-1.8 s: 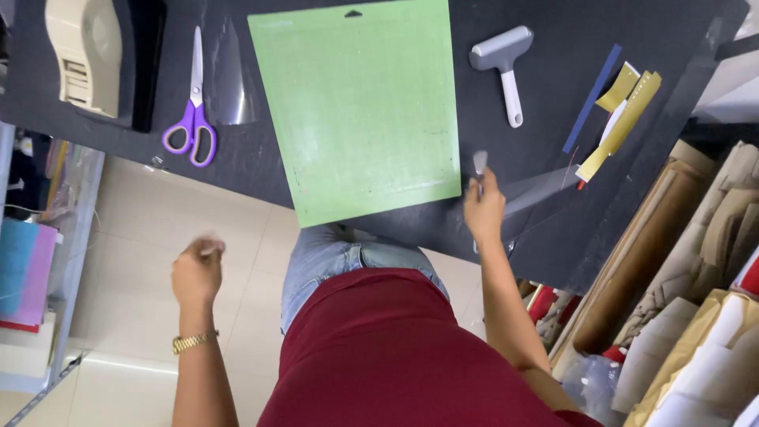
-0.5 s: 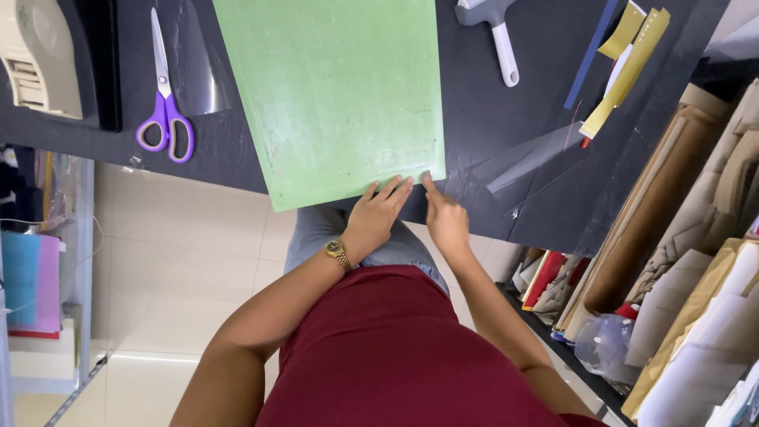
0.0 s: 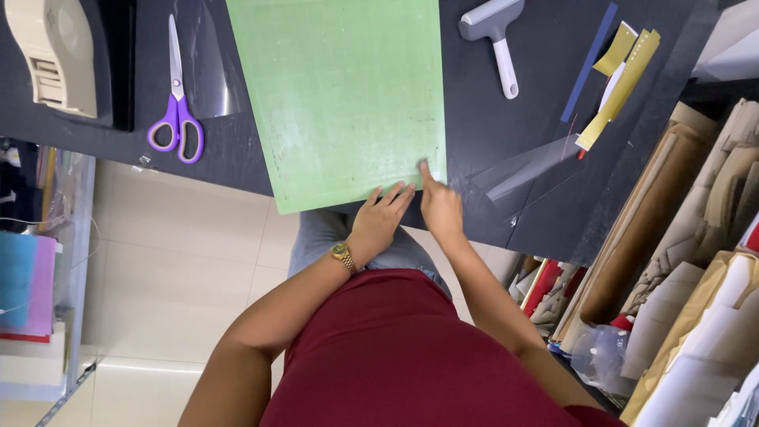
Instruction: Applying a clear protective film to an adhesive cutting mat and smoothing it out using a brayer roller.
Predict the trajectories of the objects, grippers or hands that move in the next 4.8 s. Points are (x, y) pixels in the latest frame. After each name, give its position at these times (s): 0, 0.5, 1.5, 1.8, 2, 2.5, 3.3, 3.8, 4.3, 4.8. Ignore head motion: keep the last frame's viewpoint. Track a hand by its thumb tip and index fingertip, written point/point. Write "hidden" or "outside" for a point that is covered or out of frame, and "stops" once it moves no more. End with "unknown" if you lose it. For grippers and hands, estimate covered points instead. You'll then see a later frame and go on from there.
white-handled metal craft spatula: (423, 168) (427, 150) (421, 129) (405, 95) (383, 140) (434, 158) (388, 233) (486, 192) (439, 169) (425, 38)
left hand: (388, 218)/(413, 192) (391, 216)/(413, 191) (390, 223)/(412, 192) (392, 194)/(401, 173) (369, 143)/(367, 124) (291, 210)/(295, 210) (363, 215)/(367, 213) (329, 199)/(332, 203) (412, 235)/(419, 193) (407, 241)/(419, 195)
right hand: (426, 187)/(421, 165) (431, 166)/(426, 147) (427, 144)/(418, 126) (409, 108)/(398, 85) (390, 155)/(378, 141) (428, 159)/(429, 130) (383, 224)/(364, 210) (490, 170)/(487, 144) (441, 185)/(438, 163) (430, 50)/(422, 29)

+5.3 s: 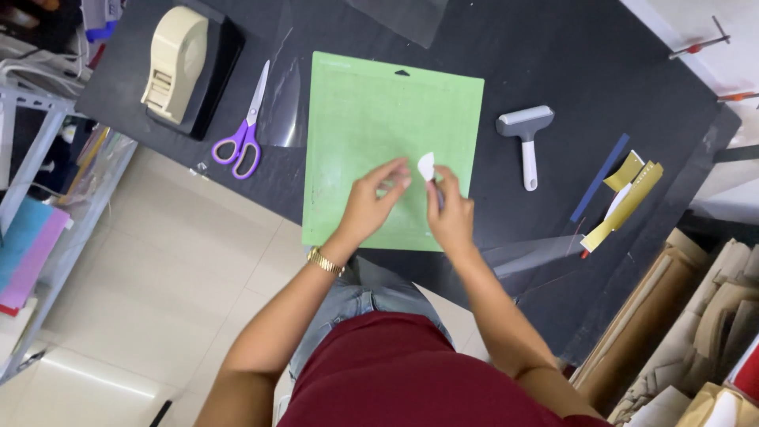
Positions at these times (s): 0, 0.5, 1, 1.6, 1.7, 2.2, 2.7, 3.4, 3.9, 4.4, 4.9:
green cutting mat: (391, 157) (391, 157) (391, 157) (376, 147) stops
white-handled metal craft spatula: (434, 187) (444, 225) (446, 230) (432, 165) (430, 145) (429, 186) (426, 85) (402, 213) (448, 207) (423, 168) (420, 132)
left hand: (411, 183)/(407, 159) (333, 243)/(329, 252) (310, 274)/(300, 277) (371, 268)/(388, 245) (369, 269)/(388, 245) (383, 273)/(392, 241) (385, 272)/(391, 238) (386, 187)/(388, 181) (261, 244)/(256, 258) (382, 270)/(399, 244) (381, 198)/(383, 182)
right hand: (427, 187)/(434, 168) (437, 226)/(443, 204) (444, 240)/(444, 217) (438, 180)/(431, 161) (435, 161)/(430, 140) (435, 202)/(428, 181) (431, 96)/(423, 78) (393, 214)/(401, 202) (442, 210)/(440, 181) (428, 184)/(422, 163) (415, 135)/(416, 112)

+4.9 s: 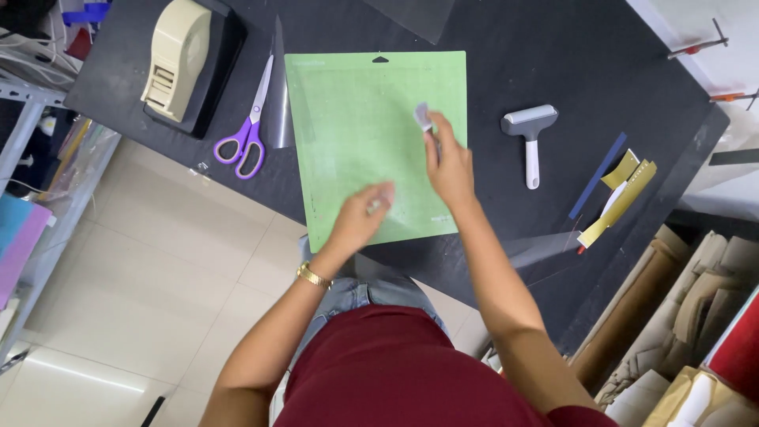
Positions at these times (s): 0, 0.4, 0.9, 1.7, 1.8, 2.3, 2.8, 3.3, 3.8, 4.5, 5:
green cutting mat: (383, 148) (383, 148) (383, 148) (418, 157) (437, 154) stops
white-handled metal craft spatula: (432, 135) (405, 208) (455, 192) (450, 237) (431, 234) (390, 239) (369, 153) (391, 171) (415, 229) (395, 238) (386, 210)
left hand: (392, 201)/(392, 184) (390, 184)/(394, 177) (283, 233)/(289, 237) (350, 250)/(348, 246) (375, 256)/(370, 251) (363, 274)/(383, 256) (359, 280)/(385, 257) (362, 202)/(367, 186) (373, 220)/(375, 215) (343, 279)/(356, 264) (365, 282)/(389, 258)
right hand: (426, 138)/(428, 114) (399, 211)/(402, 195) (452, 190)/(457, 177) (443, 237)/(457, 208) (423, 241)/(424, 212) (395, 256)/(387, 235) (377, 169)/(369, 148) (390, 174)/(389, 150) (410, 232)/(419, 216) (402, 256)/(393, 234) (393, 230)/(385, 207)

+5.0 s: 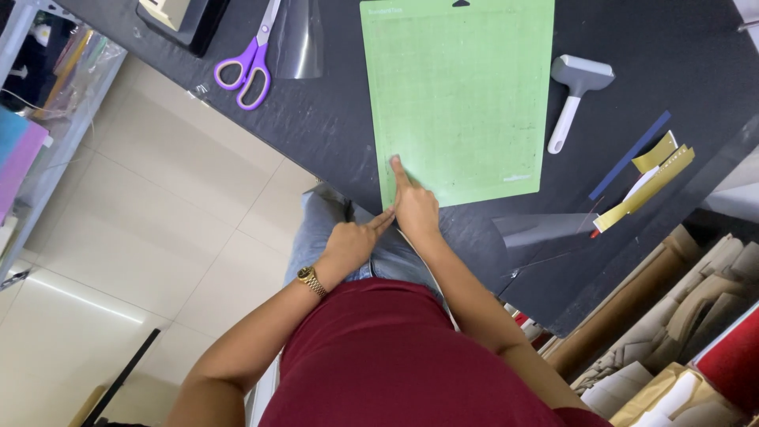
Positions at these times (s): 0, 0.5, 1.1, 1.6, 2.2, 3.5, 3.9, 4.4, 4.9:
white-handled metal craft spatula: (395, 165) (383, 79) (396, 120) (435, 183) (416, 255) (490, 249) (451, 227) (393, 181) (383, 133)
left hand: (364, 238)/(392, 216) (358, 238)/(390, 219) (357, 160)/(364, 138) (366, 188)/(369, 185) (393, 207)/(397, 195) (322, 206)/(327, 204) (308, 220)/(301, 216) (360, 229)/(386, 207) (361, 229)/(385, 211)
right hand: (400, 187)/(394, 161) (391, 102)/(383, 73) (391, 119)/(399, 94) (432, 186)/(442, 164) (414, 220)/(397, 201) (501, 224)/(490, 202) (451, 197)/(449, 169) (396, 200)/(391, 180) (391, 157)/(383, 128)

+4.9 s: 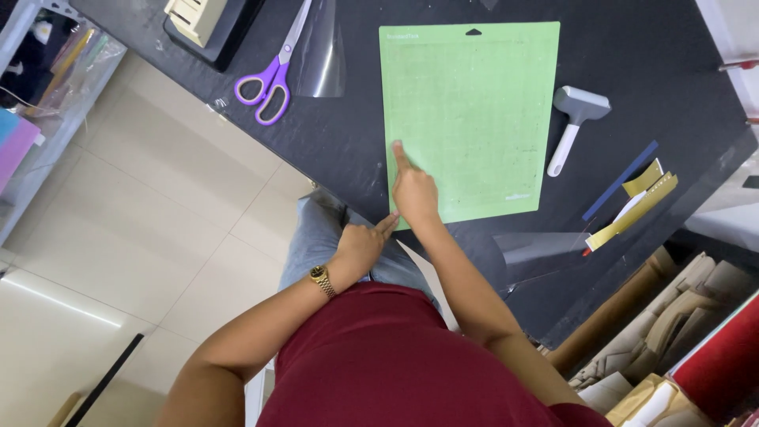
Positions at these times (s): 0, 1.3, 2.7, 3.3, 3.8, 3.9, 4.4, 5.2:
green cutting mat: (468, 123) (468, 123) (468, 123) (468, 123) (473, 129) (470, 130) (442, 136) (434, 134)
white-handled metal craft spatula: (397, 149) (428, 213) (443, 288) (441, 291) (574, 272) (570, 286) (544, 285) (564, 300)
clear protective film sheet: (540, 251) (540, 251) (540, 251) (540, 251) (540, 251) (540, 251) (540, 251) (642, 272)
left hand: (370, 242)/(394, 224) (418, 177)/(424, 174) (427, 238)/(419, 239) (425, 243)/(432, 240) (410, 206)/(400, 217) (423, 217)/(435, 190) (394, 225)/(413, 191) (354, 231)/(374, 221)
right hand: (403, 173)/(397, 145) (419, 207)/(426, 186) (437, 257)/(423, 238) (436, 258)/(421, 238) (576, 259)/(601, 248) (566, 281)/(595, 273) (541, 280)/(546, 285) (626, 313)/(647, 323)

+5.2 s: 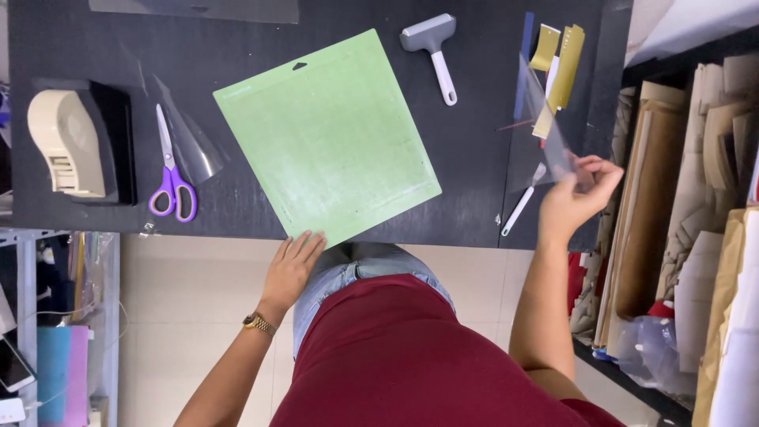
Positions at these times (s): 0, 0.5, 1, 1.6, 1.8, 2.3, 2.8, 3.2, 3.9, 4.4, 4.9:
clear protective film sheet: (550, 133) (468, 133) (369, 185) (344, 156) (344, 167) (333, 178) (320, 153) (305, 146) (320, 154) (355, 192) (328, 163)
left hand: (313, 259)/(325, 241) (317, 256)/(318, 250) (337, 197)/(340, 163) (302, 185)/(288, 154) (312, 193)/(303, 158) (279, 212)/(265, 173) (258, 211)/(249, 182) (273, 202)/(255, 173) (323, 209)/(297, 173) (289, 214)/(297, 210) (248, 166)/(214, 129)
right hand: (569, 177)/(585, 173) (509, 133)/(542, 115) (381, 156)/(380, 150) (316, 209)/(297, 164) (322, 208)/(300, 166) (398, 118)/(402, 82) (418, 121)/(410, 109) (367, 132)/(359, 108) (337, 185)/(319, 159) (443, 96)/(397, 111) (384, 151)/(382, 126)

